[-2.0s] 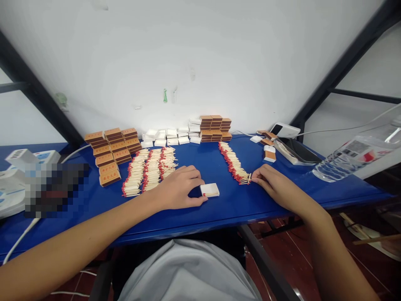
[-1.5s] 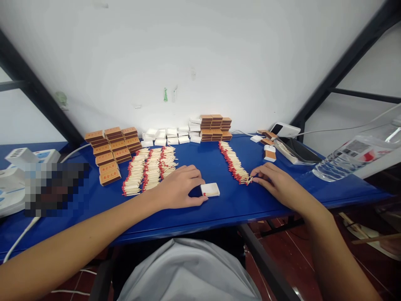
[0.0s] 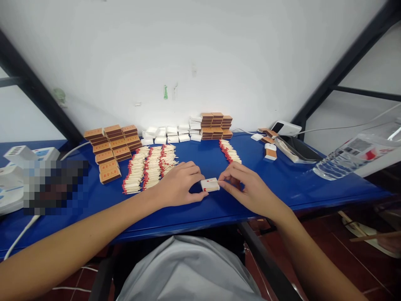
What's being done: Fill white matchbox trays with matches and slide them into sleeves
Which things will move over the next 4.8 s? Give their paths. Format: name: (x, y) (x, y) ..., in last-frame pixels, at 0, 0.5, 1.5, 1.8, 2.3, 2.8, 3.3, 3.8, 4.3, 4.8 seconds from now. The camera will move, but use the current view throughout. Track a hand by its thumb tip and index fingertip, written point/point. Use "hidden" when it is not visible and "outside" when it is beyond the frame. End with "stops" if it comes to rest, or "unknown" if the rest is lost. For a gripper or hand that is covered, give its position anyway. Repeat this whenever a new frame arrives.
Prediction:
few red-tipped matches: hidden hidden hidden hidden (247, 179) (248, 180) (245, 182) (244, 181) (210, 185) hidden
right hand: (222, 182)/(220, 184) (219, 184)/(217, 187) (231, 181)/(230, 185) (220, 186)/(219, 190) (257, 178)/(255, 178) (258, 177)/(259, 183) (251, 181)/(251, 186) (249, 180)/(250, 185) (217, 183)/(215, 187) (224, 182)/(222, 186)

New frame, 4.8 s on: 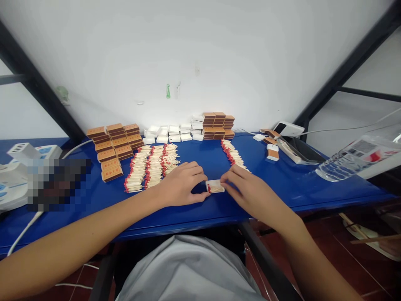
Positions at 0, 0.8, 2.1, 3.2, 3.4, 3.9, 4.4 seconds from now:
few red-tipped matches: hidden hidden hidden (245, 178) (244, 179) (243, 181) (228, 181)
right hand: (226, 181)/(223, 186) (255, 179)/(256, 185) (245, 179)/(246, 184) (250, 178)/(249, 180) (249, 178)/(249, 180) (248, 179)/(250, 184) (234, 180)/(235, 185)

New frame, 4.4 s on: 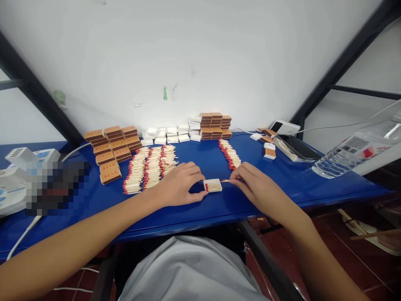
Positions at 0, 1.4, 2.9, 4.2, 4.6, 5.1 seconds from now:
few red-tipped matches: hidden hidden (243, 180) (242, 179) (211, 185) hidden
right hand: (232, 179)/(233, 184) (228, 180)/(227, 184) (250, 177)/(252, 183) (247, 178)/(248, 183) (217, 183)/(216, 187) (250, 177)/(248, 176)

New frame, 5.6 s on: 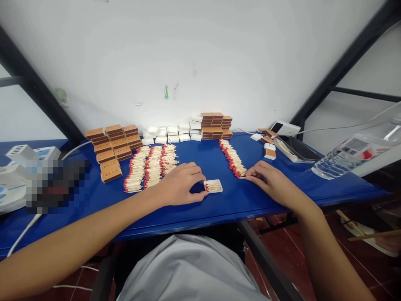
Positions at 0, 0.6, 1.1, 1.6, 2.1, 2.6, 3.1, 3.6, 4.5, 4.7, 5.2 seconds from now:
few red-tipped matches: (242, 177) (214, 183) hidden hidden hidden hidden hidden hidden hidden hidden hidden
few red-tipped matches: hidden hidden hidden (243, 177) (245, 179) (243, 179) (211, 185) hidden hidden hidden hidden
right hand: (247, 176)/(247, 180) (220, 182)/(219, 186) (249, 176)/(247, 176) (249, 175)/(248, 178) (250, 177)/(250, 180) (249, 178)/(251, 184) (217, 184)/(216, 187) (230, 182)/(228, 186) (222, 183)/(216, 184) (235, 176)/(230, 178) (246, 176)/(243, 177)

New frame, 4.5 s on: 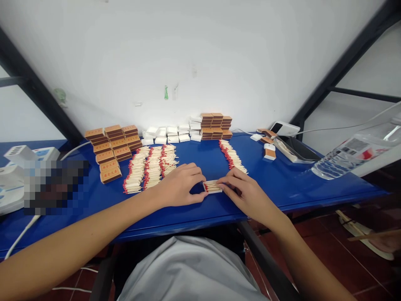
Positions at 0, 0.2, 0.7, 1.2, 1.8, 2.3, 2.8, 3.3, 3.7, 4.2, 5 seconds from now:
few red-tipped matches: hidden hidden (241, 178) (242, 176) (242, 176) (242, 176) (213, 183) hidden hidden hidden hidden
right hand: (222, 184)/(216, 185) (236, 177)/(230, 178) (246, 176)/(243, 177) (248, 174)/(245, 175) (248, 174)/(243, 174) (247, 175)/(247, 179) (220, 182)/(218, 185) (235, 179)/(235, 180) (247, 176)/(248, 181) (246, 175)/(242, 176) (245, 175)/(242, 177)

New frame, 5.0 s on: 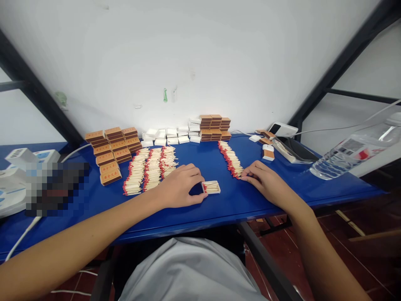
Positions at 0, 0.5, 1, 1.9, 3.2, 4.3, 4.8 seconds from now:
few red-tipped matches: (239, 177) (238, 179) (210, 185) hidden hidden hidden hidden
few red-tipped matches: hidden hidden hidden (239, 177) (214, 185) hidden hidden
right hand: (244, 176)/(241, 178) (241, 177)/(242, 180) (214, 185)/(214, 189) (243, 176)/(243, 179) (222, 182)/(221, 186) stops

